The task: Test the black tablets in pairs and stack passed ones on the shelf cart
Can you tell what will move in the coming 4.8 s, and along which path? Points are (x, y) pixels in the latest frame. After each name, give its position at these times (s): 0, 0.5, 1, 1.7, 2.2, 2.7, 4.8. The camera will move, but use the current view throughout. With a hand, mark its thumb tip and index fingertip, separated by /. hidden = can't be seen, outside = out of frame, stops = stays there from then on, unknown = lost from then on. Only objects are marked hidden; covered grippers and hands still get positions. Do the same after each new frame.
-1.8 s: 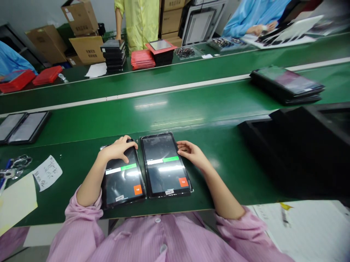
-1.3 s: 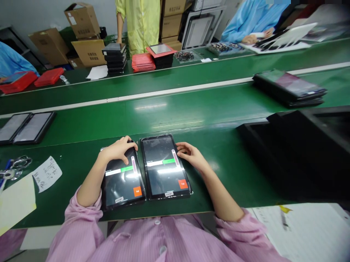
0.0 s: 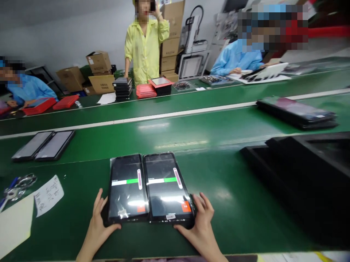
black tablet: (127, 188) (128, 186) (127, 184) (128, 181) (128, 180) (128, 180) (124, 185)
black tablet: (167, 186) (170, 184) (169, 182) (167, 178) (168, 177) (167, 177) (164, 176)
left hand: (116, 219)/(104, 197) (119, 216)/(111, 198) (118, 212)/(110, 200) (120, 211)/(109, 196) (121, 211)/(110, 198) (121, 212)/(111, 200) (118, 231)/(100, 200)
right hand: (178, 218)/(194, 196) (176, 215)/(191, 192) (176, 212)/(190, 191) (172, 211)/(169, 200) (157, 215)/(153, 200) (155, 217)/(154, 201) (171, 157)/(168, 163)

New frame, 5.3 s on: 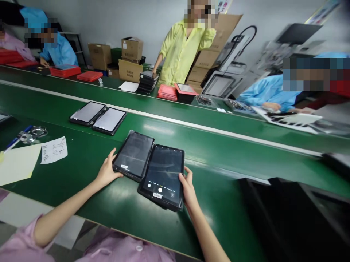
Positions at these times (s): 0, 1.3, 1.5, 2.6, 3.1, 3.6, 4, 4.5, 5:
black tablet: (164, 174) (173, 131) stops
black tablet: (87, 112) (87, 112) (90, 108) (116, 129) (130, 168) (128, 176) stops
black tablet: (109, 120) (109, 120) (117, 118) (151, 160) (172, 197) (168, 193) stops
left hand: (121, 174)/(114, 148) (96, 122)/(91, 120) (90, 121)/(94, 120) (101, 136)/(110, 137) (104, 192)/(117, 182) (90, 185)/(96, 178) (112, 199)/(116, 178) (107, 188)/(104, 171) (109, 193)/(106, 174)
right hand: (178, 172)/(182, 167) (131, 132)/(131, 131) (117, 130)/(115, 129) (156, 189)/(155, 182) outside/(180, 228) (177, 223)/(170, 208) (182, 211)/(178, 197) (163, 211)/(162, 196) (176, 212)/(182, 194)

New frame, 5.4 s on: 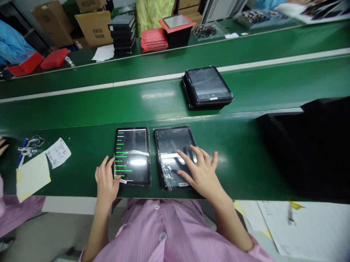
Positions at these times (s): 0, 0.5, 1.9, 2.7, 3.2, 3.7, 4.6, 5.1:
left hand: (119, 174)/(114, 158) (124, 169)/(118, 152) (144, 146)/(148, 134) (148, 117)/(151, 126) (148, 118)/(145, 128) (155, 131)/(156, 134) (141, 131)/(147, 122) (136, 145)/(146, 120)
right hand: (178, 167)/(177, 152) (193, 154)/(196, 141) (197, 127)/(183, 129) (197, 125)/(185, 126) (199, 120)/(189, 119) (198, 119)/(188, 129) (178, 130)/(190, 115) (180, 151)/(183, 119)

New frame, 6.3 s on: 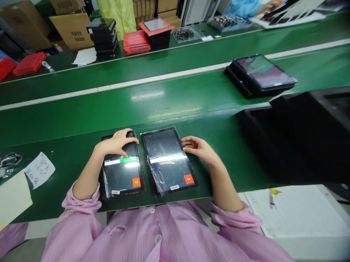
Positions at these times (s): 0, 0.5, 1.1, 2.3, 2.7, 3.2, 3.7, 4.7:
left hand: (127, 156)/(138, 144) (127, 156)/(137, 142) (128, 155)/(137, 141) (119, 148)/(123, 130) (105, 141)/(107, 136) (106, 158)/(105, 135) (106, 173)/(102, 146) (97, 179)/(97, 157)

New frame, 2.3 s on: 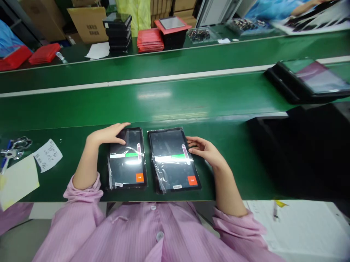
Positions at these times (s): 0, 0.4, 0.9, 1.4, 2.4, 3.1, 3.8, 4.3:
left hand: (126, 142)/(130, 126) (112, 134)/(114, 130) (112, 151)/(113, 129) (111, 165)/(109, 139) (102, 170)/(103, 149) (112, 176)/(103, 152) (145, 142)/(144, 133) (146, 138)/(145, 134)
right hand: (187, 150)/(185, 138) (187, 149)/(185, 138) (187, 150)/(185, 138) (187, 149)/(185, 139) (187, 149)/(185, 139) (175, 179)/(170, 171) (185, 135)/(182, 130) (185, 138)/(186, 135)

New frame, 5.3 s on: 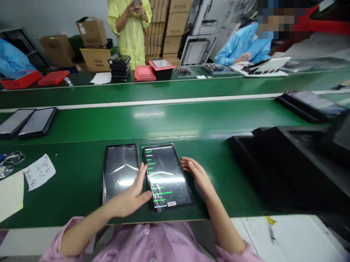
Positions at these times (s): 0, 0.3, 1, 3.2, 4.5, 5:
black tablet: (120, 173) (120, 173) (120, 173) (172, 157) (174, 123) (174, 123)
black tablet: (167, 176) (168, 176) (179, 179) (171, 142) (174, 109) (174, 109)
black tablet: (38, 122) (38, 122) (38, 122) (38, 122) (77, 117) (80, 117)
left hand: (152, 191)/(147, 166) (151, 188)/(142, 175) (170, 191)/(160, 170) (154, 137)/(157, 131) (69, 135)/(76, 132) (93, 130)/(93, 127)
right hand: (187, 161)/(182, 158) (197, 177)/(187, 165) (219, 184)/(200, 169) (185, 166)/(177, 160) (167, 138)/(166, 134) (165, 137)/(165, 135)

